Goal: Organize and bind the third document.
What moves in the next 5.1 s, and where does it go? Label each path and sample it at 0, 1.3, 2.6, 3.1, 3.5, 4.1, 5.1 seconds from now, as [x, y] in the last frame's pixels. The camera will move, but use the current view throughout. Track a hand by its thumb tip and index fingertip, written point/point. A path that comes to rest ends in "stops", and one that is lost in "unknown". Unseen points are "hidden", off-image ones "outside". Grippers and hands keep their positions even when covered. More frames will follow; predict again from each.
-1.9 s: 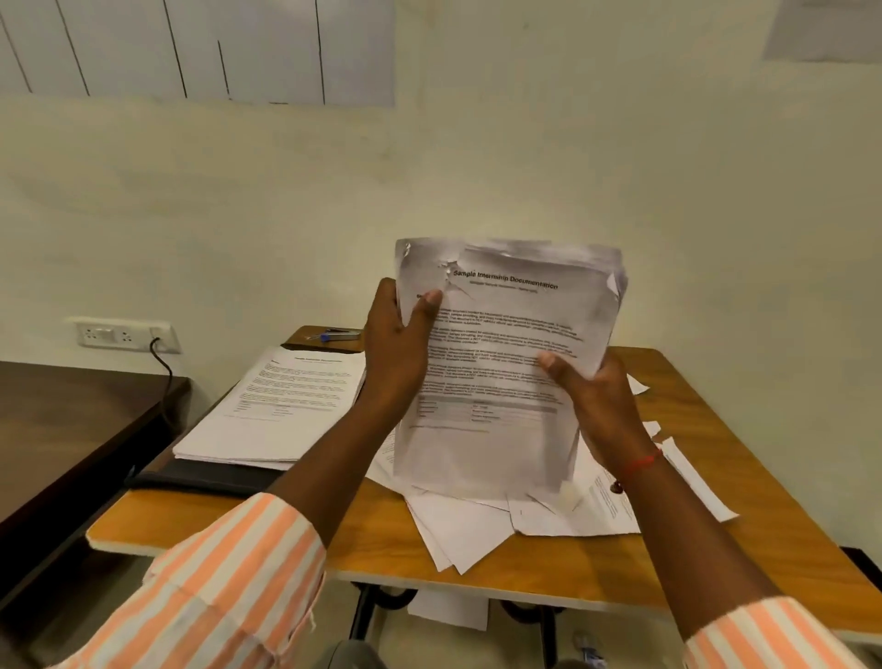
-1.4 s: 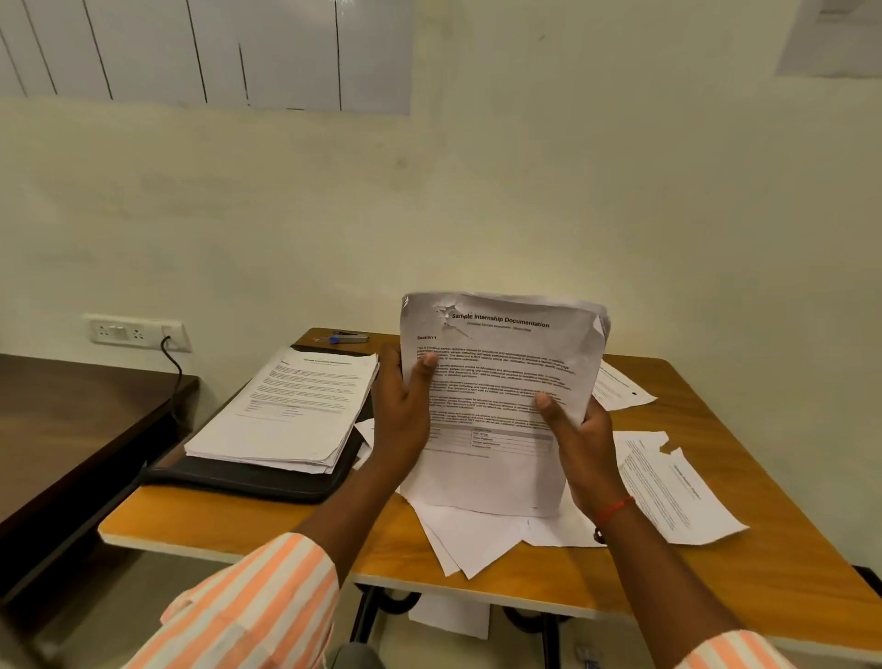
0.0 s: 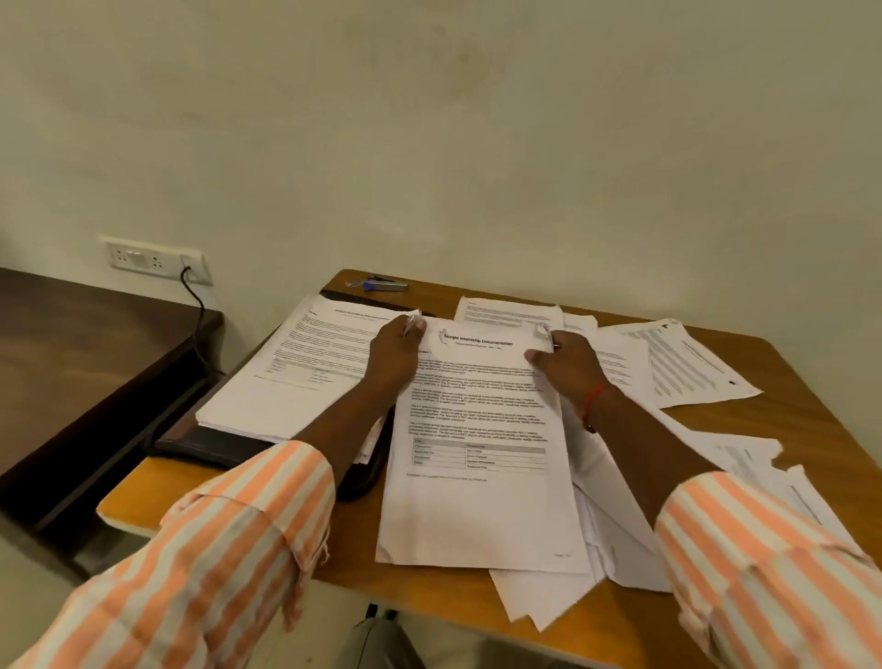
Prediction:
stack of printed pages: [481, 441] [464, 403] [473, 437] [476, 440] [480, 439] [476, 440] [455, 421]
small blue and silver stapler: [384, 283] [393, 269] [428, 321] [431, 325] [435, 326] [483, 331] [397, 290]
left hand: [422, 318]/[427, 338] [409, 323]/[406, 342] [421, 322]/[413, 336] [427, 325]/[414, 335] [425, 326]/[415, 334] [419, 325]/[421, 340] [405, 324]/[409, 338]
right hand: [526, 355]/[531, 354] [402, 277]/[406, 275] [426, 333]/[431, 322] [429, 339]/[432, 329] [429, 336]/[433, 328] [497, 345]/[490, 329] [410, 292]/[409, 287]

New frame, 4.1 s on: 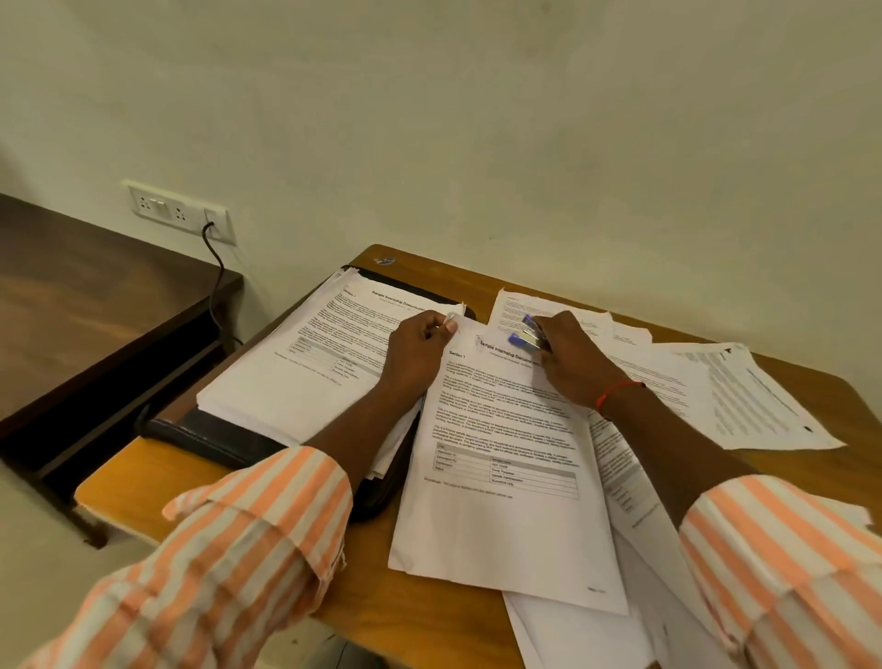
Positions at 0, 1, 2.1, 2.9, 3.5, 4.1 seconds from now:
stack of printed pages: [507, 462] [490, 444] [508, 409] [357, 359] [365, 366] [344, 360]
small blue and silver stapler: [529, 335] [430, 272] hidden [436, 271] stops
printed sheet with a table: hidden hidden hidden [675, 487] [675, 487] [644, 492]
left hand: [455, 319]/[455, 335] [439, 315]/[441, 331] [426, 286]/[426, 301] [293, 319]/[293, 310] [290, 330]/[287, 339] [539, 398]/[519, 384]
right hand: [541, 351]/[533, 332] [444, 276]/[444, 271] [559, 399]/[545, 373] [424, 381]/[427, 369] [429, 387]/[429, 391] [629, 416]/[647, 410]

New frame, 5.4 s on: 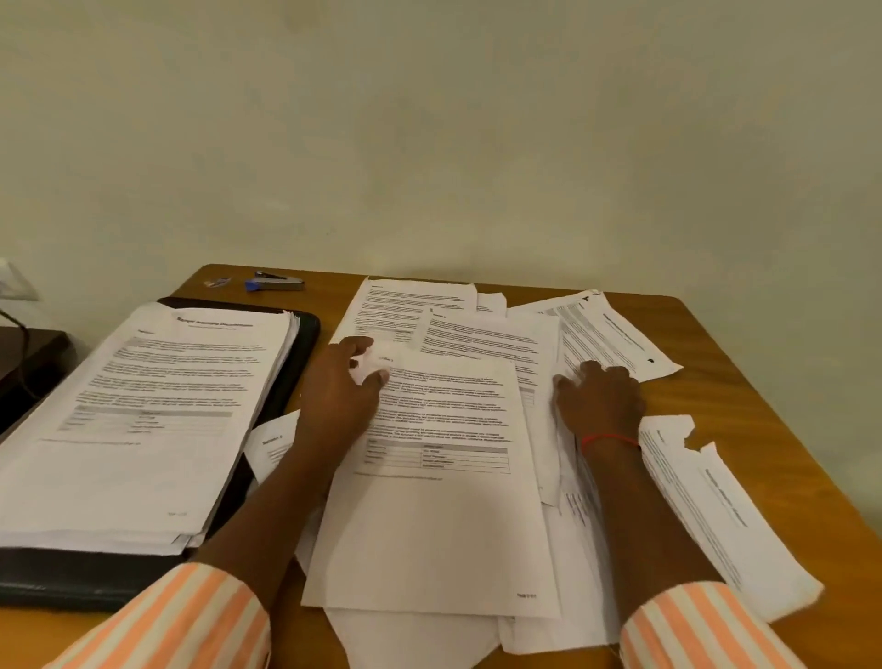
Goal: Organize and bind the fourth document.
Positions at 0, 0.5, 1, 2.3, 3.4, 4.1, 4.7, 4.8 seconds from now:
printed title page with a corner hole: [609, 338] [614, 345] [654, 289] [447, 398] [438, 446] [424, 442] [413, 491] [414, 495]
printed sheet with a table: [437, 476] [436, 481] [436, 481] [436, 481] [575, 336] hidden hidden hidden
left hand: [385, 368]/[369, 339] [446, 418]/[440, 390] [446, 421]/[441, 394] [371, 354]/[376, 339] [386, 369]/[391, 355] [366, 354]/[357, 351] [382, 377]/[377, 395] [384, 380]/[380, 399]
right hand: [563, 374]/[588, 370] [584, 375]/[633, 375] [662, 339]/[701, 325] [510, 384]/[504, 365] [617, 341]/[613, 349] [521, 349]/[496, 355] [528, 375]/[545, 388] [517, 391]/[555, 387]

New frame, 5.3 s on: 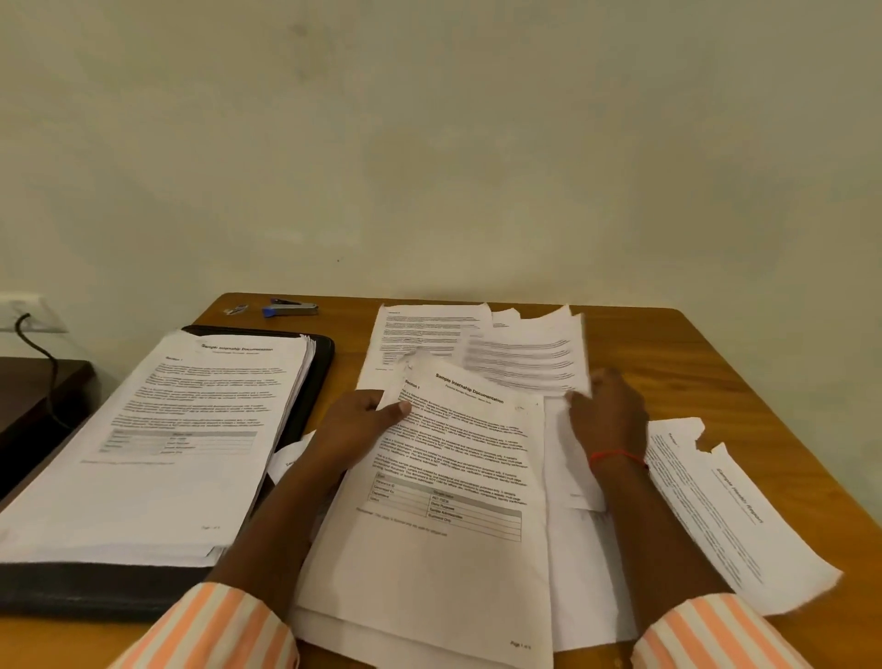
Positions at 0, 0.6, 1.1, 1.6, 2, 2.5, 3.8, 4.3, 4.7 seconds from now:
printed title page with a corner hole: [441, 503] [448, 479] [439, 437] [436, 470] [437, 472] [438, 472] [452, 482] [437, 481] [445, 478]
printed sheet with a marked corner: [531, 370] [569, 393] [551, 383] [590, 383] stops
printed sheet with worn corners: [420, 334] [420, 334] [427, 285] [520, 270] [565, 304] [542, 297] hidden hidden hidden
left hand: [408, 403]/[410, 408] [404, 395]/[402, 404] [375, 363]/[376, 370] [386, 377]/[393, 384] [390, 384]/[394, 391] [391, 382]/[397, 388] [391, 382]/[393, 377] [379, 383]/[379, 376] [382, 388]/[376, 380]
right hand: [570, 390]/[582, 387] [585, 410]/[623, 374] [553, 398]/[568, 372] [540, 353]/[533, 342] [586, 358]/[594, 342] [565, 361]/[566, 350] [499, 397]/[486, 411] [519, 350]/[502, 351] [522, 318]/[537, 311]

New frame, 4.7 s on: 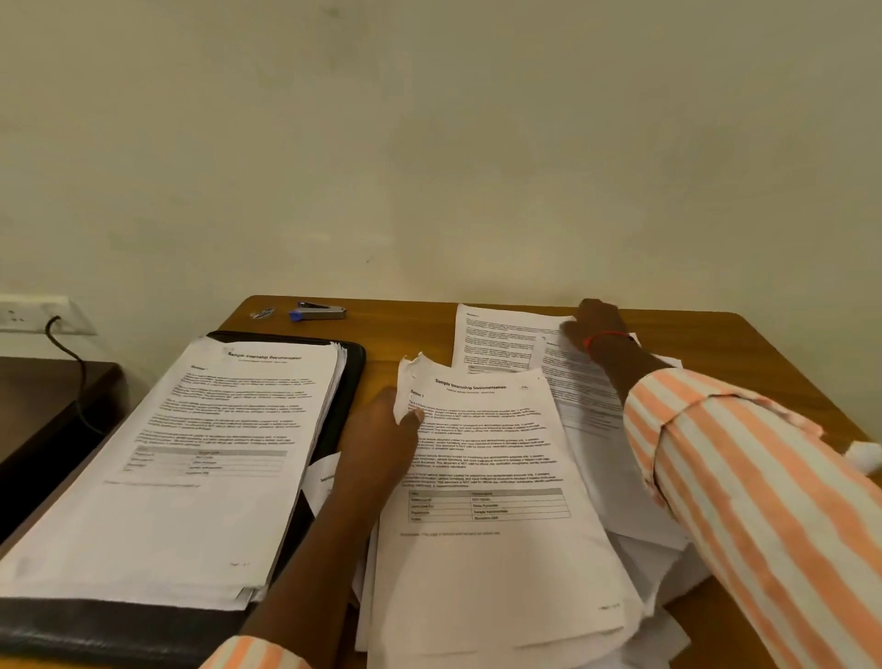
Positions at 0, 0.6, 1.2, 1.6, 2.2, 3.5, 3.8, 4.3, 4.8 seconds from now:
printed title page with a corner hole: [489, 503] [494, 501] [512, 486] [502, 489] [498, 520] [511, 424] [539, 363] [494, 403] [460, 451]
printed sheet headed Section 4: [510, 342] [521, 296] [597, 180] [635, 269] [638, 356] hidden hidden hidden hidden
left hand: [419, 402]/[413, 393] [427, 394]/[423, 383] [434, 389]/[432, 370] [420, 380]/[418, 362] [446, 408]/[444, 387] [420, 320]/[417, 313] [427, 275]/[392, 279] [438, 436]/[415, 409] [406, 408]/[400, 380]
right hand: [565, 323]/[581, 316] [602, 272]/[589, 275] [730, 200]/[723, 195] [673, 292]/[668, 293] [645, 355]/[638, 355] [569, 369]/[570, 345] [593, 355]/[604, 320] [536, 460]/[561, 410] [527, 502]/[511, 463]

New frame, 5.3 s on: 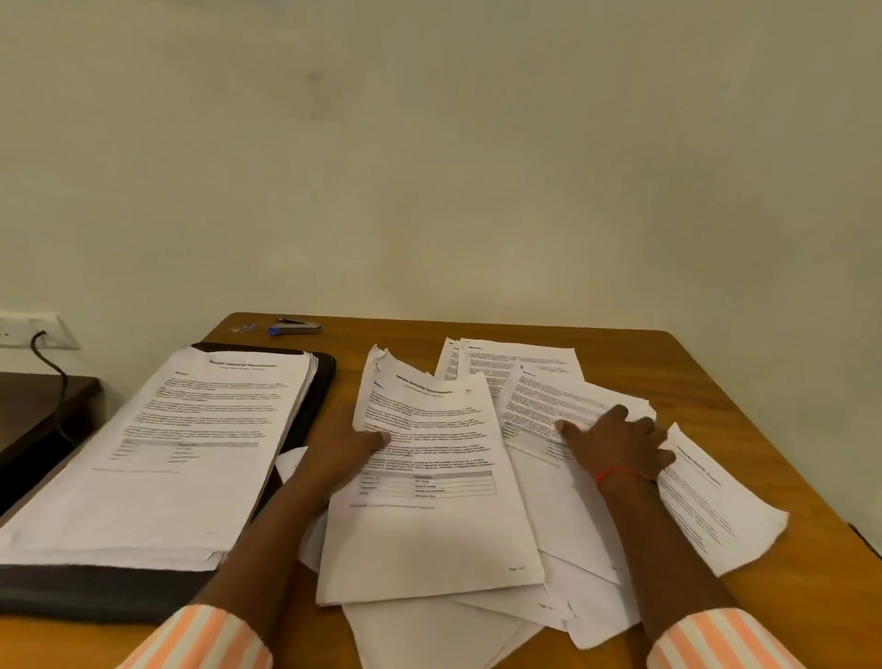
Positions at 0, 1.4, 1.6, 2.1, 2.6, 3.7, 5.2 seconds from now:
printed title page with a corner hole: [430, 476] [434, 477] [428, 478] [426, 479] [425, 480] [423, 451] [434, 448]
printed sheet with a marked corner: [558, 448] [547, 540] [547, 550] stops
printed sheet with a table: [513, 360] [513, 360] [513, 360] [520, 391] [546, 374] [563, 322] hidden
left hand: [394, 434]/[391, 401] [400, 423]/[395, 409] [394, 424]/[387, 410] [394, 428]/[388, 412] [392, 428]/[387, 414] [381, 407]/[382, 386] [388, 402]/[382, 377]
right hand: [560, 422]/[621, 417] [515, 435]/[517, 413] [560, 403]/[556, 393] [543, 418]/[572, 418] [588, 398]/[593, 391] [599, 370]/[592, 374] [482, 412]/[488, 386]

